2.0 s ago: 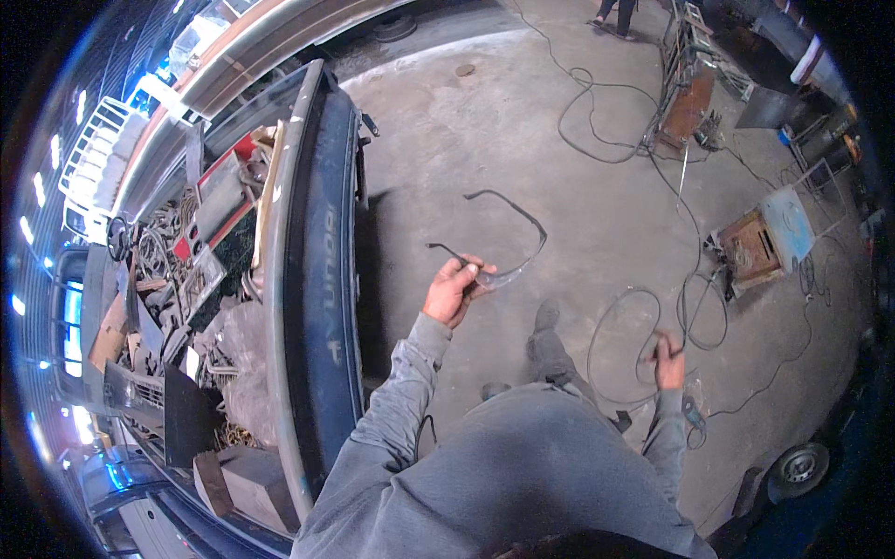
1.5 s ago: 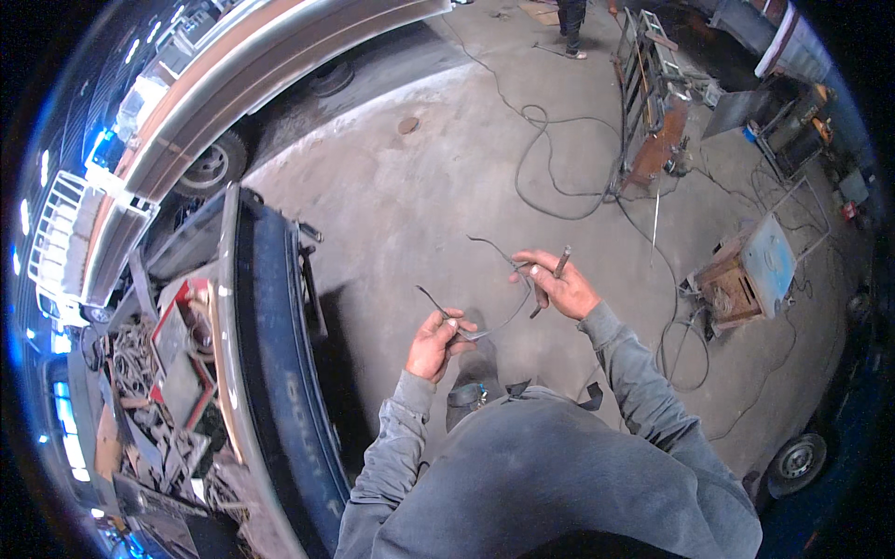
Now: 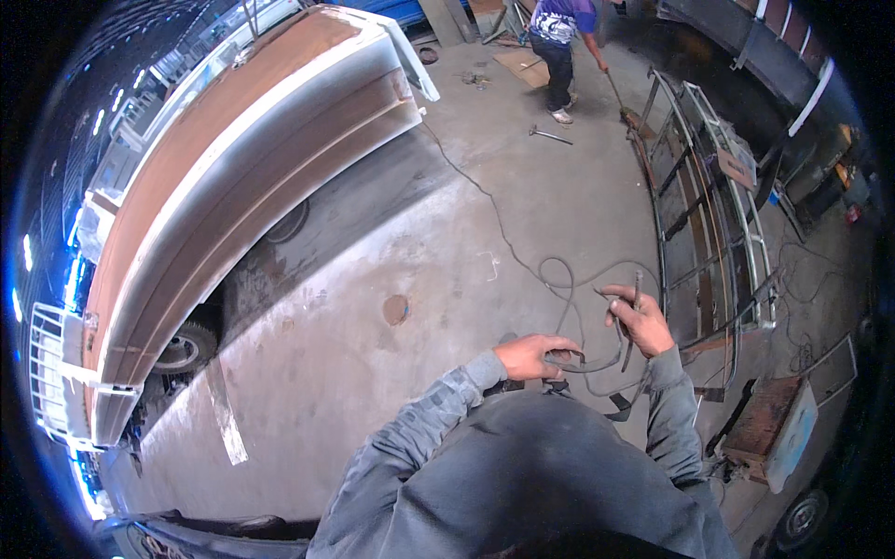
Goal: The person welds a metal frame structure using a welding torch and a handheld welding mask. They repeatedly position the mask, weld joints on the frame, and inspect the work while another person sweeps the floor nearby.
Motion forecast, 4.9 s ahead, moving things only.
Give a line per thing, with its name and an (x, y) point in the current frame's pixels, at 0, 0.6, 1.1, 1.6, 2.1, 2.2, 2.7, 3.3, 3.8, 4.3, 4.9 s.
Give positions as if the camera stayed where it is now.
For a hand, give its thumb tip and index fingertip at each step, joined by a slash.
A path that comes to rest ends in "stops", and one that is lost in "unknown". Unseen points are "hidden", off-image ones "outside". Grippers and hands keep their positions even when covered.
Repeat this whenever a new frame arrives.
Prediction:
clear safety glasses: (587, 363) (584, 247) (532, 136) (544, 106) (562, 101) (566, 100) (593, 89) (643, 92) (648, 94) (652, 94) (657, 97)
pointed metal rod: (632, 319) (613, 211) (621, 160) (651, 196) (708, 209) (727, 209) (751, 257) (749, 262) (744, 263) (747, 272) (740, 267)
left hand: (559, 376)/(578, 350) (562, 246)/(580, 234) (523, 142)/(531, 142) (532, 109)/(541, 112) (551, 99)/(556, 107) (556, 99)/(561, 108) (591, 86)/(591, 94) (643, 88)/(640, 95) (647, 90)/(644, 97) (653, 91)/(651, 99) (658, 93)/(654, 101)
right hand: (614, 306)/(604, 295) (599, 199)/(594, 200) (616, 145)/(616, 157) (655, 185)/(649, 201) (714, 200)/(709, 209) (732, 200)/(731, 210) (749, 239)/(744, 249) (751, 249)/(746, 259) (748, 254)/(745, 266) (751, 262)/(746, 270) (743, 256)/(739, 265)

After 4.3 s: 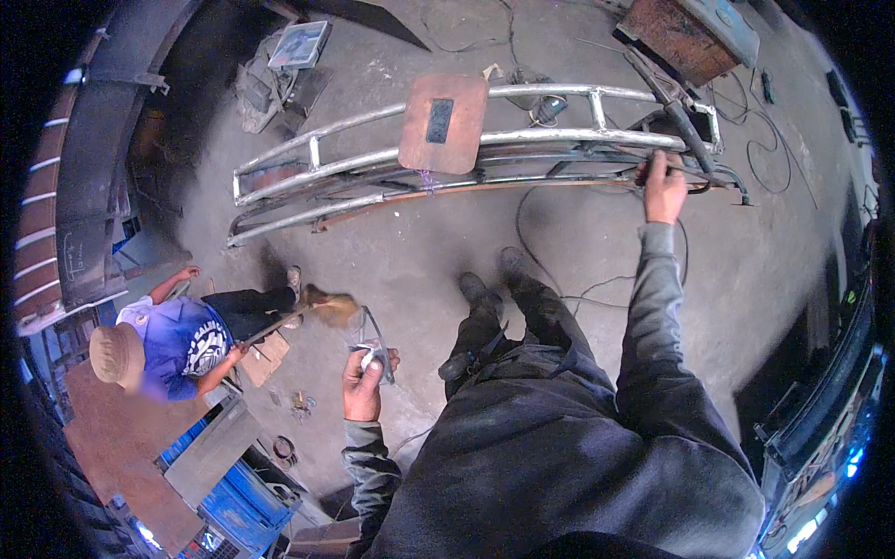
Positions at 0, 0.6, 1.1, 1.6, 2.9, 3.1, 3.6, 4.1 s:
clear safety glasses: (375, 355) (379, 347) (383, 352) (396, 361) (388, 343) (389, 348) (374, 347) (405, 397)
pointed metal rod: (671, 168) (652, 170) (638, 173) (620, 189) (608, 179) (603, 180) (582, 182) (483, 229)
left hand: (375, 362)/(377, 346) (382, 358)/(383, 343) (387, 362)/(388, 347) (401, 374)/(400, 359) (392, 351)/(392, 338) (393, 356)/(393, 345) (379, 355)/(379, 345) (409, 401)/(409, 394)
right hand: (655, 153)/(653, 155) (634, 154)/(637, 157) (631, 160)/(631, 165) (621, 182)/(621, 181) (600, 170)/(599, 165) (593, 171)/(593, 168) (554, 177)/(555, 172) (470, 237)/(472, 236)

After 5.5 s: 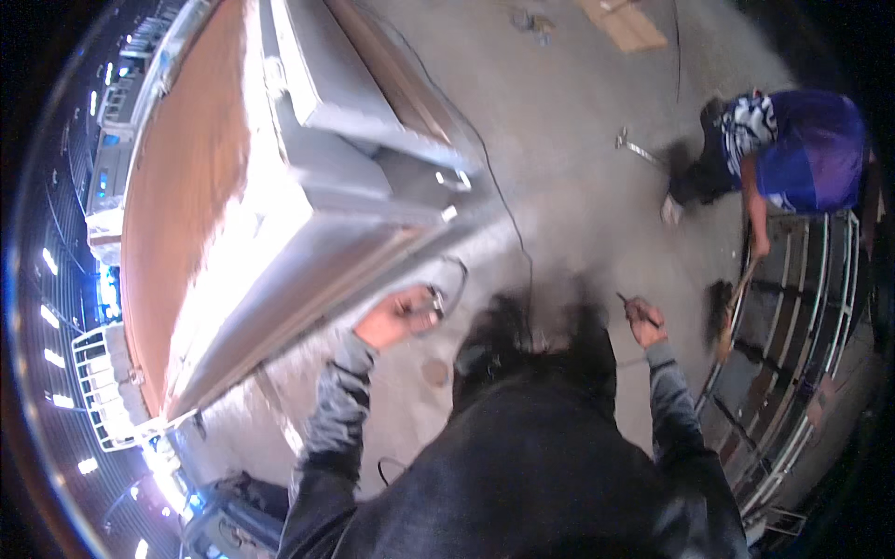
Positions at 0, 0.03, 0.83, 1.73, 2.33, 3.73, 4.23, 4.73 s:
clear safety glasses: (443, 300) (441, 299) (517, 62) outside hidden hidden hidden hidden
pointed metal rod: (639, 310) (637, 307) (603, 94) (653, 88) (736, 75) hidden hidden hidden
left hand: (436, 315)/(439, 302) (435, 312)/(439, 300) (522, 71)/(520, 66) outside outside unknown
right hand: (630, 309)/(628, 306) (626, 305)/(624, 303) (592, 88)/(592, 92) (653, 73)/(650, 81) (739, 67)/(733, 72) unknown

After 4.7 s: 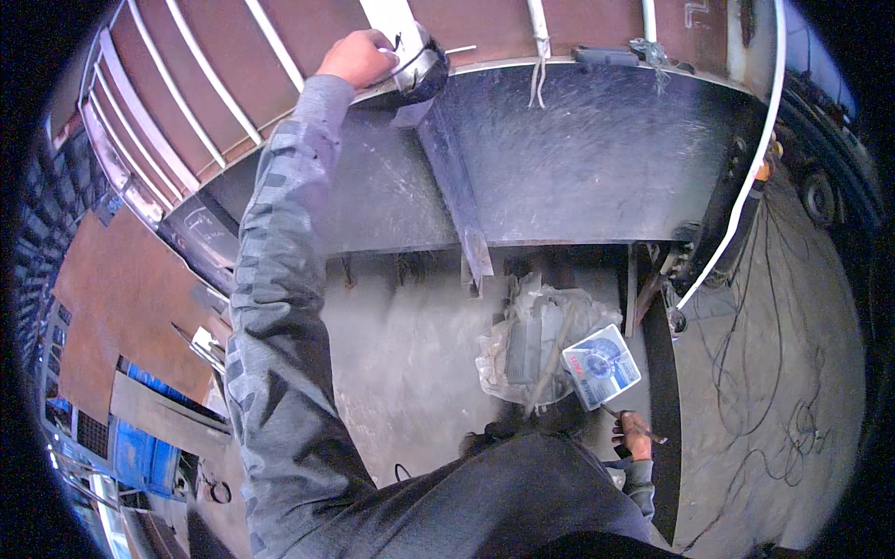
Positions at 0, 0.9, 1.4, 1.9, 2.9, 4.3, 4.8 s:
pointed metal rod: (635, 428) (608, 396) (421, 331) (315, 371) (265, 495) outside hidden
left hand: (395, 60)/(384, 48) (387, 363)/(383, 355) (376, 489)/(374, 491) (391, 509)/(397, 515) outside outside outside
right hand: (627, 413)/(617, 419) (577, 395)/(580, 398) (415, 339)/(421, 340) (316, 388)/(324, 389) (270, 503)/(277, 502) outside unknown

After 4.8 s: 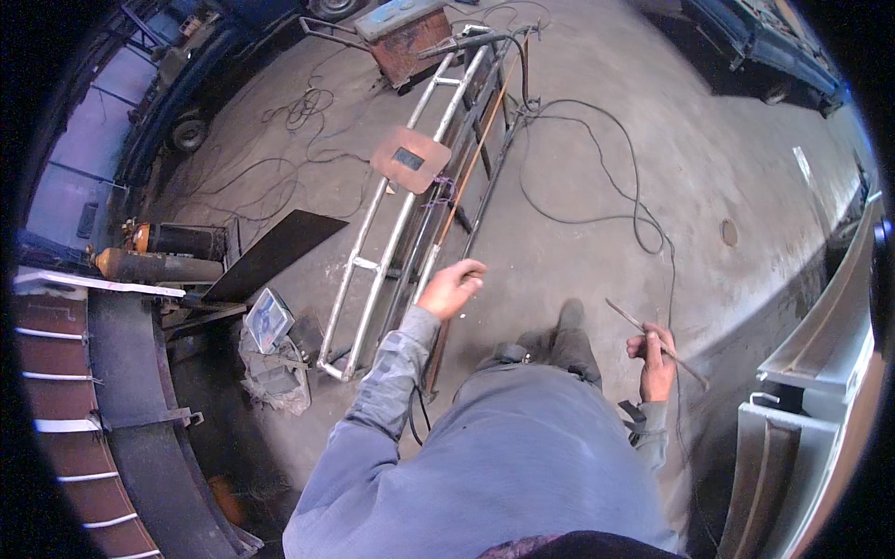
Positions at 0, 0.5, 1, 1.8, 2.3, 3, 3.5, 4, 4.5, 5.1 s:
pointed metal rod: (657, 344) (651, 180) (565, 106) (512, 74) (504, 82) (515, 103) (539, 86) (473, 82) (433, 107) (433, 100)
brown handheld welding mask: (410, 159) (410, 159) (411, 174) (408, 182) (409, 173) (411, 181) (415, 175) stops
left hand: (479, 282)/(483, 269) (424, 212)/(415, 201) (409, 208)/(391, 223) (417, 213)/(407, 225) (420, 203)/(408, 217) (421, 209)/(409, 224) (420, 203)/(416, 215) (419, 198)/(413, 206) stops
right hand: (653, 333)/(645, 325) (640, 178)/(632, 184) (558, 110)/(556, 120) (505, 78)/(503, 86) (498, 84)/(496, 91) (506, 110)/(507, 118) (539, 101)/(540, 105) (478, 95)/(480, 90) (453, 114)/(449, 111) (463, 107)/(464, 97)

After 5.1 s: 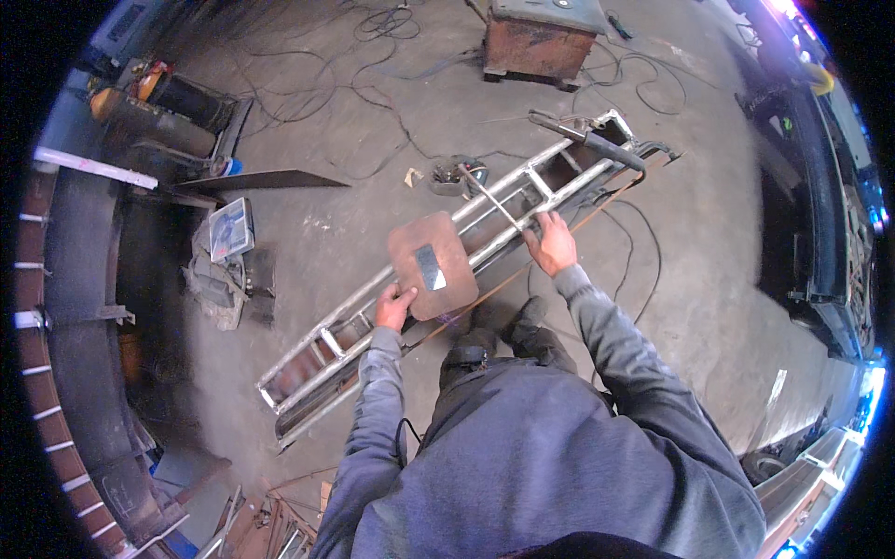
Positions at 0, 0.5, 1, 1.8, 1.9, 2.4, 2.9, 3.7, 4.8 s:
pointed metal rod: (501, 210) (514, 224) stops
brown handheld welding mask: (431, 266) (406, 273) (545, 326) (630, 237) (623, 239) (581, 375) (607, 379) (572, 345) (645, 282)
welding electrode holder: (590, 138) (590, 138) (590, 138) (590, 138) (590, 138) (561, 136) (606, 135) (677, 212) (643, 188)
left hand: (415, 290)/(411, 293) (378, 297)/(377, 287) (509, 316)/(511, 300) (601, 274)/(582, 254) (607, 278)/(588, 260) (628, 400)/(597, 398) (654, 402)/(620, 403) (617, 381)/(579, 381) (673, 302)/(651, 304)
right hand: (527, 233)/(537, 218) (599, 321)/(601, 313) (664, 315)/(652, 310) (681, 237)/(663, 231) (671, 228)/(654, 224) (576, 154)/(571, 136) (619, 153)/(601, 146) (700, 219)/(683, 205) (660, 186)/(640, 174)

